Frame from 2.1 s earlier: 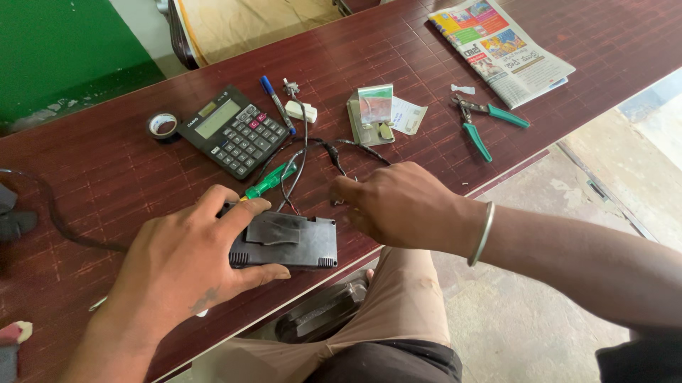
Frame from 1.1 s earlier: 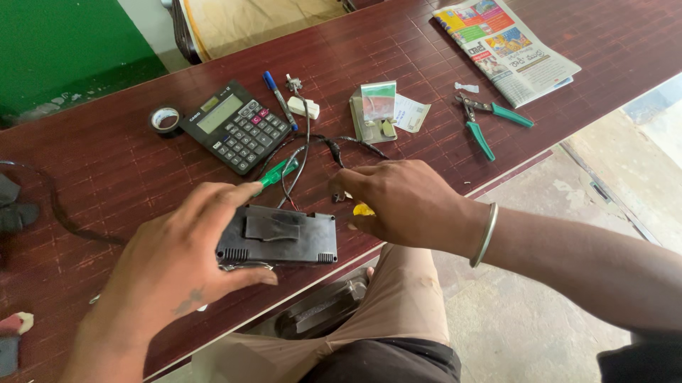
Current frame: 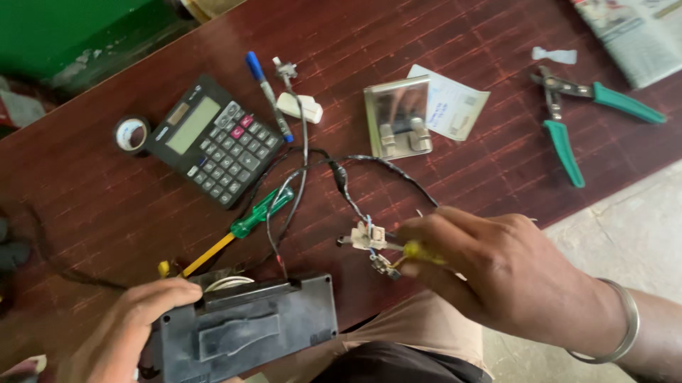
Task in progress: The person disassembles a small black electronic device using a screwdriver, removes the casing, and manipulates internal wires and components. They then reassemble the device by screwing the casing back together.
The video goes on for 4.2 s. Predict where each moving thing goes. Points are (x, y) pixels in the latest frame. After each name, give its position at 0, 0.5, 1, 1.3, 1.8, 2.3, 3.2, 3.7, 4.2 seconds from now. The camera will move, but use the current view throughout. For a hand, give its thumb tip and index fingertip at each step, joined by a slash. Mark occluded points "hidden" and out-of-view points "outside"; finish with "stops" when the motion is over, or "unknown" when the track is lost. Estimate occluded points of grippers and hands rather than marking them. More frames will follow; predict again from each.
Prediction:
black electronic device body: (243, 319) (240, 344) (215, 368) (199, 372) outside (186, 380) (173, 373) (172, 356) (162, 364)
black plastic casing cover with clip: (247, 331) (250, 346) (223, 368) (205, 374) outside (197, 382) (185, 376) (190, 355) (176, 367)
small yellow-handled screwdriver: (413, 250) (319, 324) (364, 307) (327, 323) outside outside outside hidden hidden
left hand: (235, 370)/(191, 287) outside/(206, 303) outside/(189, 317) outside/(173, 316) outside/(158, 318) outside/(148, 310) outside/(136, 303) outside/(149, 290) outside/(166, 275)
right hand: (406, 272)/(411, 242) (354, 312)/(345, 296) (393, 303)/(384, 283) (366, 330)/(356, 306) outside outside/(132, 380) outside/(104, 370) outside (98, 350)/(69, 330)

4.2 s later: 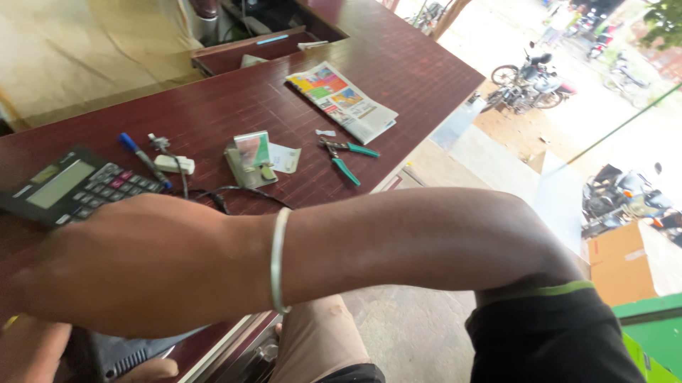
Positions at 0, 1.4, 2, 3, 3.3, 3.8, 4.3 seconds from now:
black electronic device body: (117, 351) (172, 304) (222, 278) (205, 318) (201, 302) (207, 243) (206, 234)
black plastic casing cover with clip: (133, 351) (188, 300) (229, 275) (220, 316) (217, 306) (215, 259) (215, 255)
small yellow-handled screwdriver: hidden (183, 237) (267, 261) (255, 331) (286, 313) (301, 272) (291, 255)
left hand: (186, 358)/(123, 260) (195, 346)/(126, 263) (258, 327)/(184, 238) (254, 369)/(159, 322) (233, 312)/(178, 237) (221, 238)/(186, 198) (229, 234)/(192, 202)
right hand: (76, 308)/(33, 302) (185, 264)/(181, 231) (255, 316)/(239, 257) (217, 365)/(227, 291) (267, 325)/(263, 292) (301, 286)/(294, 244) (294, 275)/(291, 241)

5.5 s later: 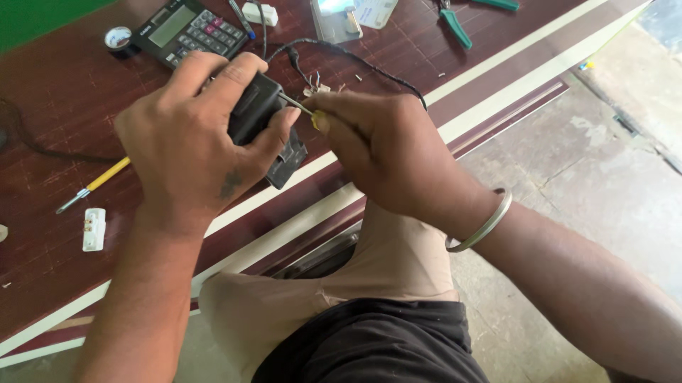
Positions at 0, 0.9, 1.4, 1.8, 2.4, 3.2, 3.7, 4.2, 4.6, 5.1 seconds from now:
black electronic device body: (264, 126) (256, 123) (253, 123) (246, 129) (232, 127) (221, 112) (232, 107) stops
black plastic casing cover with clip: (281, 149) (272, 138) (268, 133) (256, 136) (242, 129) (237, 121) (249, 118) (252, 114) (250, 115) (244, 113)
small yellow-handled screwdriver: (319, 119) (285, 81) (264, 65) (247, 51) (218, 51) (232, 57) (252, 53) (253, 54) (250, 53) (231, 56)
right hand: (329, 130)/(313, 103) (274, 96)/(271, 65) (265, 81)/(230, 15) (227, 63)/(214, 15) (211, 68)/(181, 12) (232, 62)/(223, 19) (235, 69)/(235, 26) (245, 65)/(246, 27) (245, 75)/(225, 16) (239, 77)/(214, 11)

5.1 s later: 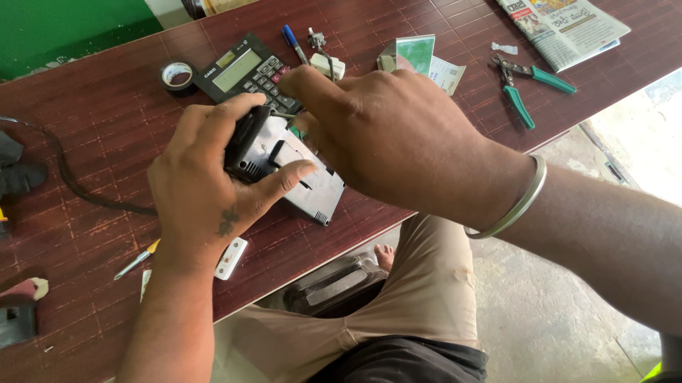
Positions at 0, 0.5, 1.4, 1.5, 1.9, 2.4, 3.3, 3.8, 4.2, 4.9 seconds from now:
black electronic device body: (282, 165) (283, 164) (278, 171) (274, 170) (266, 167) (269, 168) (275, 168) (276, 169) (268, 171) (276, 169)
black plastic casing cover with clip: (295, 170) (295, 170) (289, 176) (288, 175) (281, 181) (287, 181) (291, 175) (291, 178) (285, 180) (294, 184)
small yellow-handled screwdriver: (298, 119) (311, 116) (322, 151) (304, 174) (282, 180) (300, 180) (262, 164) (260, 162) (275, 151) (258, 170)
left hand: (318, 167)/(259, 99) (310, 161)/(255, 103) (302, 159)/(246, 104) (297, 157)/(243, 107) (289, 156)/(238, 103) (293, 155)/(239, 99) (292, 149)/(234, 95) (292, 145)/(233, 97) (287, 146)/(230, 101) (281, 147)/(234, 101)
right hand: (303, 140)/(287, 73) (292, 138)/(287, 73) (317, 170)/(317, 137) (307, 193)/(301, 163) (278, 199)/(278, 173) (301, 170)/(334, 196) (283, 168)/(277, 127) (281, 173)/(283, 134) (281, 165)/(275, 139) (259, 184)/(214, 136)

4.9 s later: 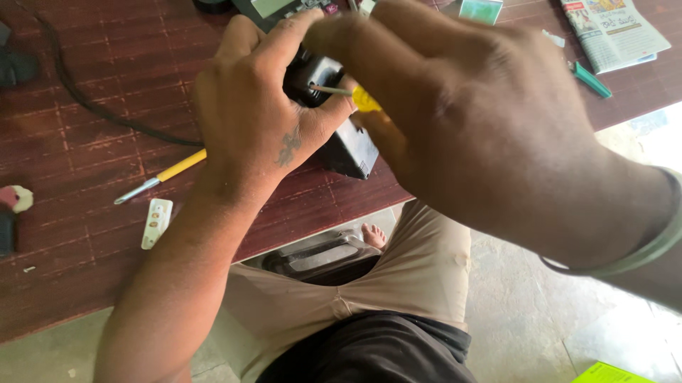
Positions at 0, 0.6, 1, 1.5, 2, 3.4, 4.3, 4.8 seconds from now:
black electronic device body: (336, 112) (325, 105) (316, 72) (322, 63) (296, 95) (284, 67) (290, 96) (270, 90)
black plastic casing cover with clip: (352, 133) (339, 122) (332, 63) (337, 62) hidden hidden (326, 104) (335, 101)
small yellow-handled screwdriver: (363, 98) (335, 95) (326, 95) (353, 95) hidden hidden hidden hidden
left hand: (344, 88)/(312, 18) (368, 98)/(309, 17) (342, 87)/(321, 11) (352, 85)/(325, 15) (359, 96)/(320, 18) (339, 76)/(318, 25) (292, 148)/(294, 35) (291, 153)/(284, 40)
right hand: (352, 117)/(331, 40) (358, 118)/(377, 95) (361, 119)/(377, 91) (366, 136)/(329, 56) (345, 125)/(334, 44) (379, 102)/(381, 80) (334, 163)/(349, 65) (333, 149)/(346, 47)

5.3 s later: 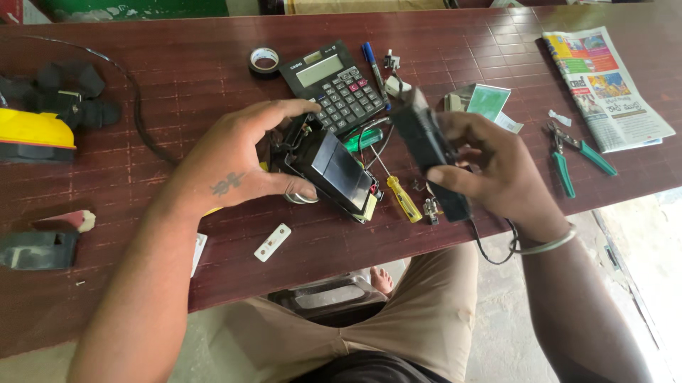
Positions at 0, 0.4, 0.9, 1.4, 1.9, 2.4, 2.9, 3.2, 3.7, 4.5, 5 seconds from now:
black electronic device body: (328, 168) (327, 171) (328, 169) (336, 165) (349, 165) stops
black plastic casing cover with clip: (430, 154) (471, 175) (504, 175) (541, 187) (551, 180) (553, 172) (556, 166) (558, 164) (557, 164) (564, 159) (564, 159)
left hand: (314, 199)/(316, 105) (312, 202)/(316, 107) (311, 200)/(318, 104) (318, 199)/(322, 102) (312, 191)/(301, 93) (182, 182)/(185, 140) (307, 292)/(315, 256) (326, 270)/(333, 248) (341, 266)/(337, 240) (358, 270)/(322, 224) (347, 192)/(282, 156)
right hand: (431, 175)/(436, 121) (482, 185)/(470, 148) (523, 184)/(504, 160) (554, 190)/(544, 170) (569, 178)/(547, 176) (569, 166)/(552, 166) (581, 156)/(566, 148) (576, 164)/(572, 152) (558, 169)/(575, 149) (491, 245)/(487, 235) (446, 224)/(453, 194)

